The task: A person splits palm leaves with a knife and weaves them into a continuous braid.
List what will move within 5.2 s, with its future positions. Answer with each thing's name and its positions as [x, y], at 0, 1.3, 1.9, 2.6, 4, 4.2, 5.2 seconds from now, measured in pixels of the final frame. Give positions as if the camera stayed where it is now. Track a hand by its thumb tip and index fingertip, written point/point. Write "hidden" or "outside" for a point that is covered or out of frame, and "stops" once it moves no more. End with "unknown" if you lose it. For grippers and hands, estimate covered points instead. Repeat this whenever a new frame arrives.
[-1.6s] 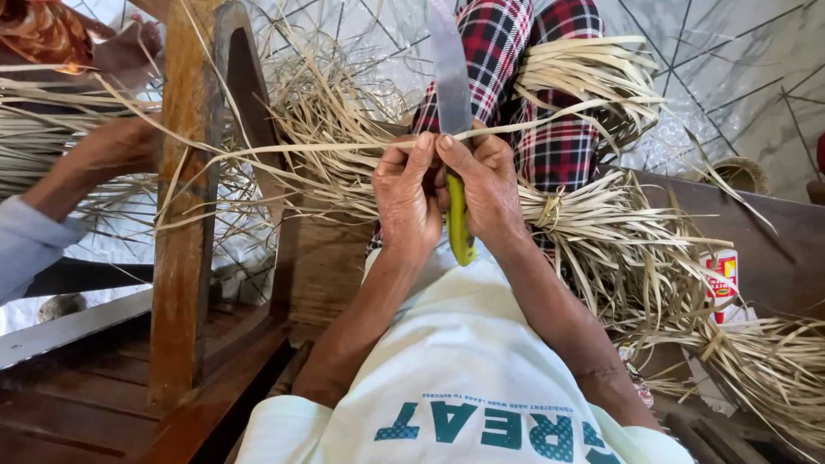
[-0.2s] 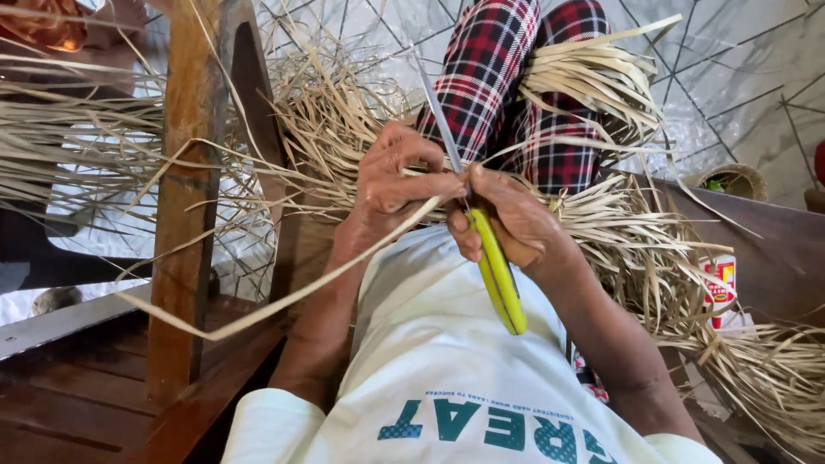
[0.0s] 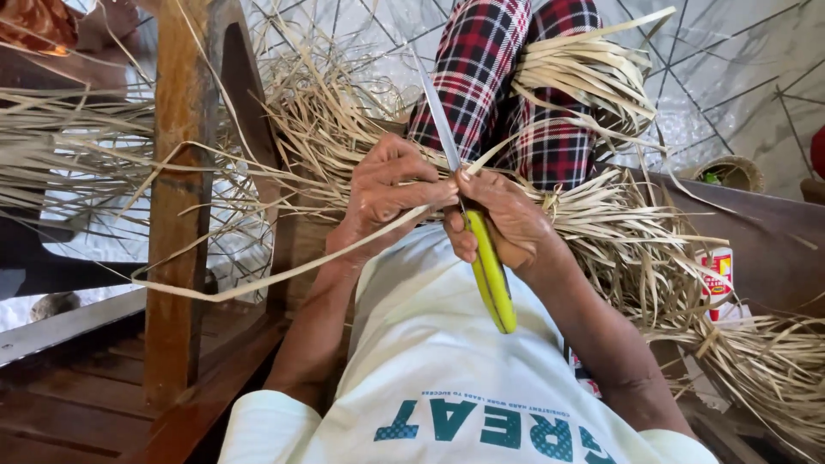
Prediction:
knife with yellow-green handle: [462, 191] [451, 161] [497, 168] [581, 162] [608, 188] [626, 206] [459, 192]
long dried palm leaf strip: [412, 214] [403, 163] [376, 164] [324, 116] [340, 143] [333, 136] [417, 230]
left hand: [453, 194]/[451, 201] [431, 157]/[432, 165] [361, 154]/[357, 164] [103, 60]/[146, 62] [273, 125]/[302, 134] [223, 110]/[250, 117] [442, 223]/[454, 208]
right hand: [460, 176]/[450, 196] [445, 172]/[440, 156] [487, 173]/[485, 183] [568, 163]/[570, 175] [611, 191]/[597, 212] [640, 197]/[624, 215] [456, 182]/[450, 196]

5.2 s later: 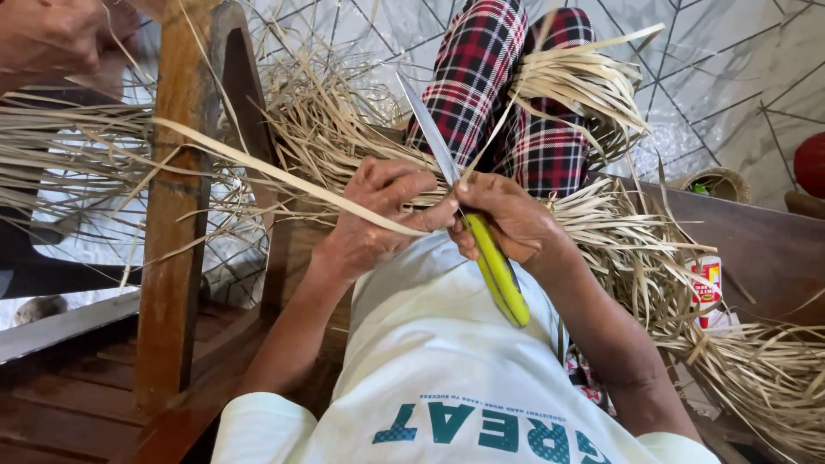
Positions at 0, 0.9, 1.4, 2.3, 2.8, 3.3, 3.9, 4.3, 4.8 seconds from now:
knife with yellow-green handle: [460, 196] [584, 168] [527, 170] [617, 223] [545, 210] [548, 214] [609, 220] [541, 221] [565, 204]
long dried palm leaf strip: [419, 232] [295, 140] [359, 194] [349, 249] [351, 257] [353, 248] [344, 248] [344, 245] [348, 237]
left hand: [445, 224]/[456, 210] [242, 130]/[267, 139] [485, 192]/[500, 175] [473, 208]/[487, 214] [513, 236]/[507, 255] [518, 230]/[523, 235] [464, 210]/[478, 201] [487, 221]/[490, 227] [493, 216]/[496, 222]
right hand: [458, 186]/[451, 200] [584, 161]/[574, 181] [507, 185]/[510, 182] [612, 218]/[609, 203] [503, 264]/[522, 216] [519, 224]/[529, 214] [585, 239]/[589, 233] [513, 237]/[525, 235] [565, 208]/[553, 203]

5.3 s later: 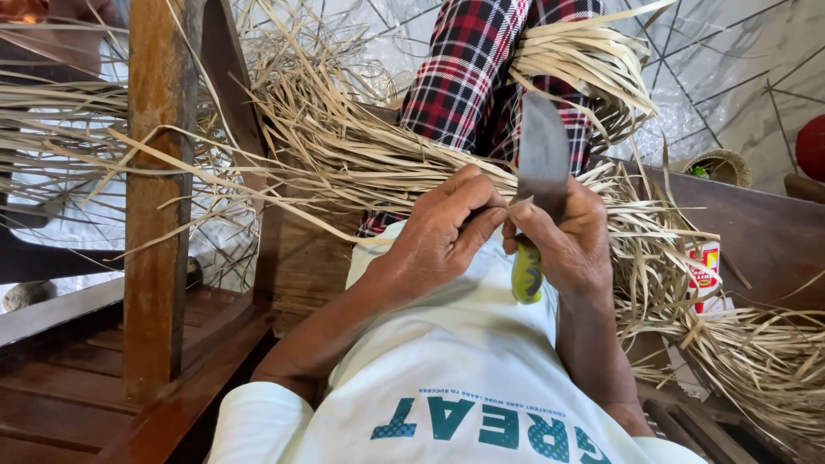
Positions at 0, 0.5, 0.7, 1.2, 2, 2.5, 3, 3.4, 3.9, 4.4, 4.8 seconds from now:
knife with yellow-green handle: [538, 200] [685, 168] [569, 180] [589, 176] [569, 164] [499, 181] [492, 191] [573, 191] [561, 181] [563, 193] [571, 183]
long dried palm leaf strip: [346, 237] [411, 175] [429, 190] [426, 188] [407, 185] [390, 189] [365, 205] [339, 171] [384, 154] [369, 177] [380, 162]
left hand: [506, 210]/[505, 216] [406, 180]/[399, 188] [452, 183]/[448, 196] [451, 181]/[451, 187] [467, 181]/[457, 185] [467, 177]/[465, 190] [472, 181]/[468, 197] [331, 172]/[335, 175] [339, 116]/[331, 60] [366, 179]/[370, 188] [352, 122]/[358, 87]
right hand: [509, 206]/[515, 214] [701, 134]/[684, 151] [561, 188]/[556, 178] [581, 157]/[575, 183] [559, 148]/[550, 180] [477, 171]/[479, 176] [476, 185]/[473, 183] [569, 172]/[564, 179] [542, 167]/[547, 196] [559, 175]/[555, 187] [567, 162]/[558, 179]

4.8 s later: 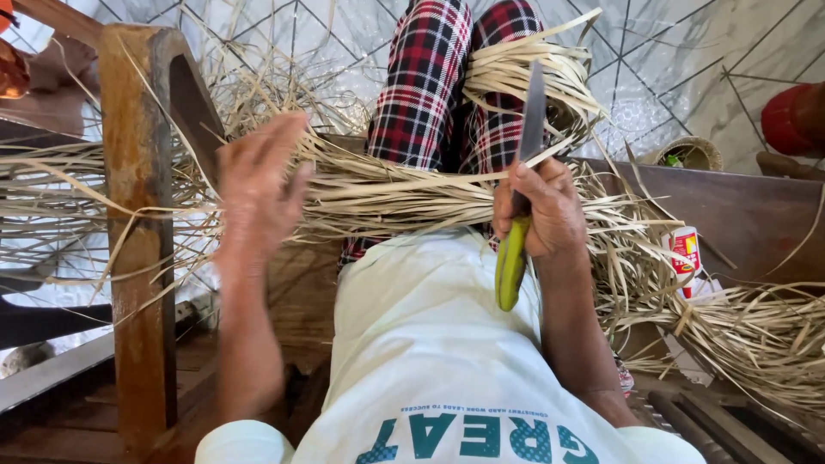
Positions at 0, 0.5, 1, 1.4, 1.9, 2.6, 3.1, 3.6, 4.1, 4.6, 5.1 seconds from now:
knife with yellow-green handle: [523, 187] [562, 198] [520, 188] [663, 194] [568, 239] [427, 239] [427, 239] [427, 239] [429, 240] [429, 248] [446, 219]
long dried palm leaf strip: [342, 188] [304, 216] [332, 173] [384, 155] [297, 64] [403, 107] [260, 156] [281, 103] [255, 117] [251, 130] [261, 134]
left hand: [309, 154]/[309, 121] [349, 205]/[345, 224] [455, 183]/[463, 178] [367, 151]/[372, 166] [252, 59]/[262, 73] [505, 242]/[520, 243] [212, 151]/[239, 159] [260, 104]/[269, 107] [288, 115]/[309, 105] [287, 123]/[294, 100] [288, 129]/[290, 105]
right hand: [517, 168]/[511, 185] [575, 153]/[577, 163] [485, 190]/[479, 149] [653, 171]/[651, 174] [561, 225]/[558, 222] [568, 123]/[486, 125] unknown

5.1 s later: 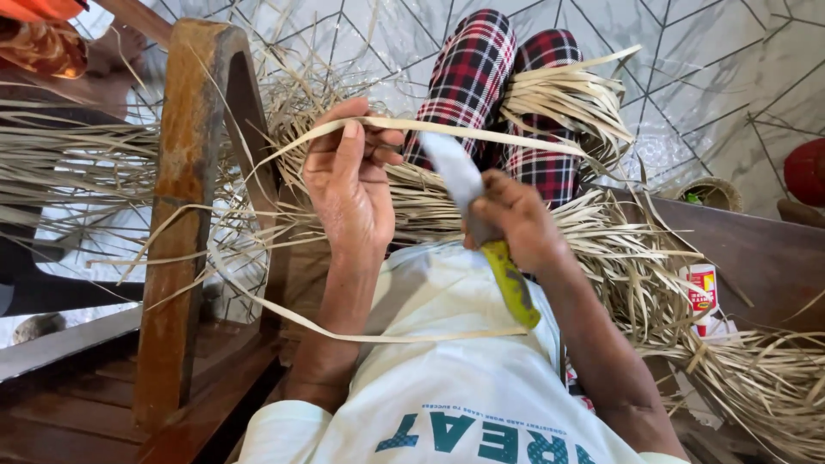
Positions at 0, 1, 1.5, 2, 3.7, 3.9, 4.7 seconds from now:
knife with yellow-green handle: [481, 226] [548, 200] [657, 254] [710, 247] [528, 224] [553, 236] [535, 223]
long dried palm leaf strip: [329, 126] [288, 132] [273, 117] [320, 66] [253, 188] [235, 184] [422, 190]
left hand: [353, 124]/[358, 103] [300, 132]/[298, 125] [131, 88]/[117, 94] [221, 64]/[231, 56] [153, 185]/[119, 181] unknown
right hand: [475, 209]/[474, 190] [553, 169]/[549, 184] [685, 201]/[678, 217] [816, 212]/[758, 236] [527, 187]/[534, 198] [556, 195]/[560, 200] [530, 195]/[523, 186]

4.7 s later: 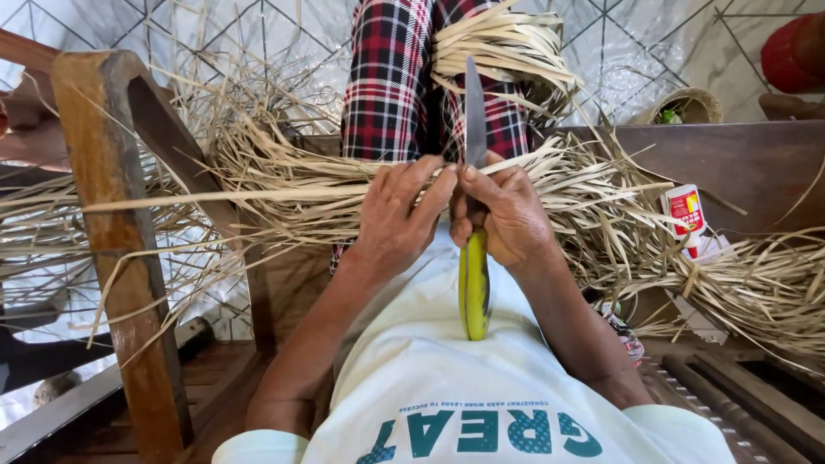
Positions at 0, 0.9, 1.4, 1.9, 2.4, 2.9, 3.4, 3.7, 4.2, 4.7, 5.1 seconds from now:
knife with yellow-green handle: [476, 200] [465, 212] [532, 216] [713, 199] [485, 246] [446, 224] [523, 215] [579, 220] [517, 199] [514, 196] [480, 212]
long dried palm leaf strip: [342, 195] [349, 211] [352, 237] [374, 205] [323, 213] [333, 213] [323, 221] [350, 189] [379, 178] [376, 189] [379, 219]
left hand: [443, 186]/[459, 172] [447, 203]/[439, 231] [330, 234]/[329, 261] [268, 218]/[274, 232] [386, 202]/[388, 207] [401, 198]/[409, 197] [287, 232]/[296, 233] [153, 193]/[150, 233] [455, 197]/[490, 184] [463, 179]/[463, 178] [483, 202]/[479, 228]
right hand: [462, 173]/[455, 163] [448, 203]/[444, 203] [528, 187]/[527, 194] [715, 181]/[705, 202] [471, 232]/[461, 219] [424, 196]/[421, 202] [520, 170]/[519, 194] [580, 170]/[580, 180] [520, 157]/[515, 179] [511, 174]/[503, 174] [464, 200]/[458, 197]

